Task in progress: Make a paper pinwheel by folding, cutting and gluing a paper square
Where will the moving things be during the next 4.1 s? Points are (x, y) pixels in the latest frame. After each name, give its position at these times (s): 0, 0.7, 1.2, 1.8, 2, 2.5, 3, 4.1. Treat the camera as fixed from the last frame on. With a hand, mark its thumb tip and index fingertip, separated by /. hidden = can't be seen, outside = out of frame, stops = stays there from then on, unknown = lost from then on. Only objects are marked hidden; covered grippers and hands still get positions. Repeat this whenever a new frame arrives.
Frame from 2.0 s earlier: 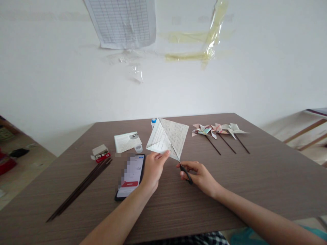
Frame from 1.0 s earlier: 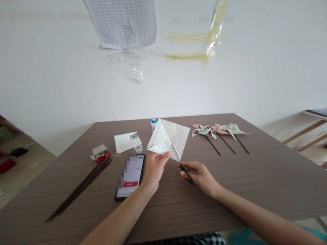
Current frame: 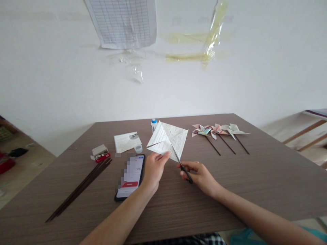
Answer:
white printed paper square: (169, 140) (168, 146) (166, 145) (168, 152) (173, 157) (174, 160) stops
black-handled scissors: (181, 165) (182, 166) (184, 165) (197, 155) (199, 155) stops
left hand: (171, 151)/(170, 155) (170, 150)/(168, 152) (166, 151)/(166, 152) (165, 156)/(168, 159) (169, 160)/(172, 163) (167, 162)/(167, 171) (166, 165)/(163, 163) (172, 170)/(174, 159)
right hand: (177, 173)/(175, 172) (178, 174)/(176, 168) (181, 172)/(178, 167) (198, 160)/(194, 156) (202, 158)/(198, 153) (204, 156)/(201, 159) (183, 168)/(173, 165) (183, 168)/(172, 159)

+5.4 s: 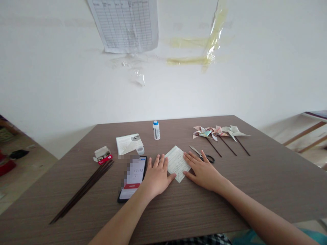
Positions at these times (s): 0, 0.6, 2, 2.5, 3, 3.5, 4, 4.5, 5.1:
glue bottle with blue top: (156, 131) (156, 131) (155, 130) (158, 131) (179, 131) (183, 144) (186, 144) (189, 137) (187, 145)
left hand: (174, 172)/(168, 159) (173, 173)/(174, 160) (166, 173)/(171, 160) (166, 172)/(170, 160) (168, 172)/(170, 161) (169, 172)/(171, 161) (170, 171)/(171, 160) stops
right hand: (184, 171)/(180, 158) (183, 175)/(175, 161) (153, 134)/(154, 126) (155, 133)/(157, 127) (176, 130)/(176, 126) (181, 141)/(183, 141) (185, 152)/(181, 137) (183, 140)/(183, 143) (180, 148)/(186, 152)

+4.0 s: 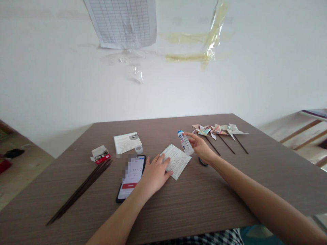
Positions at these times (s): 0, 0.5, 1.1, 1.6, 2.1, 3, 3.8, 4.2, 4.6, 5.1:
glue bottle with blue top: (185, 143) (190, 137) (187, 144) (182, 149) (179, 151) (186, 145) (181, 150) (184, 149) (191, 140) (184, 149)
right hand: (184, 151)/(180, 136) (183, 140)/(183, 142) (180, 147)/(185, 151) (175, 155)/(184, 155) (174, 158)/(180, 156) (179, 148)/(184, 151) (175, 157)/(182, 156) (176, 152)/(183, 153) (184, 140)/(186, 146) (177, 153)/(182, 155)

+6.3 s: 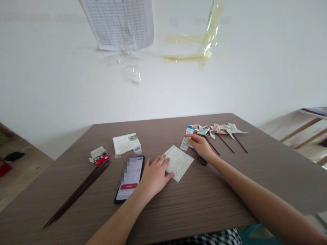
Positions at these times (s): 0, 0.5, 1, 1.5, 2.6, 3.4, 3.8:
white printed paper square: (176, 162) (176, 162) (172, 164) (171, 164) (169, 162) stops
black-handled scissors: (199, 155) (199, 155) (199, 155) hidden (199, 153) (195, 152) (179, 151)
glue bottle with blue top: hidden (183, 138) (171, 133) (154, 131) (151, 131) stops
left hand: (172, 172)/(171, 160) (171, 173)/(171, 160) (165, 174)/(167, 160) (162, 174)/(165, 160) (162, 174)/(163, 159) (161, 168)/(163, 155) (169, 162)/(172, 158)

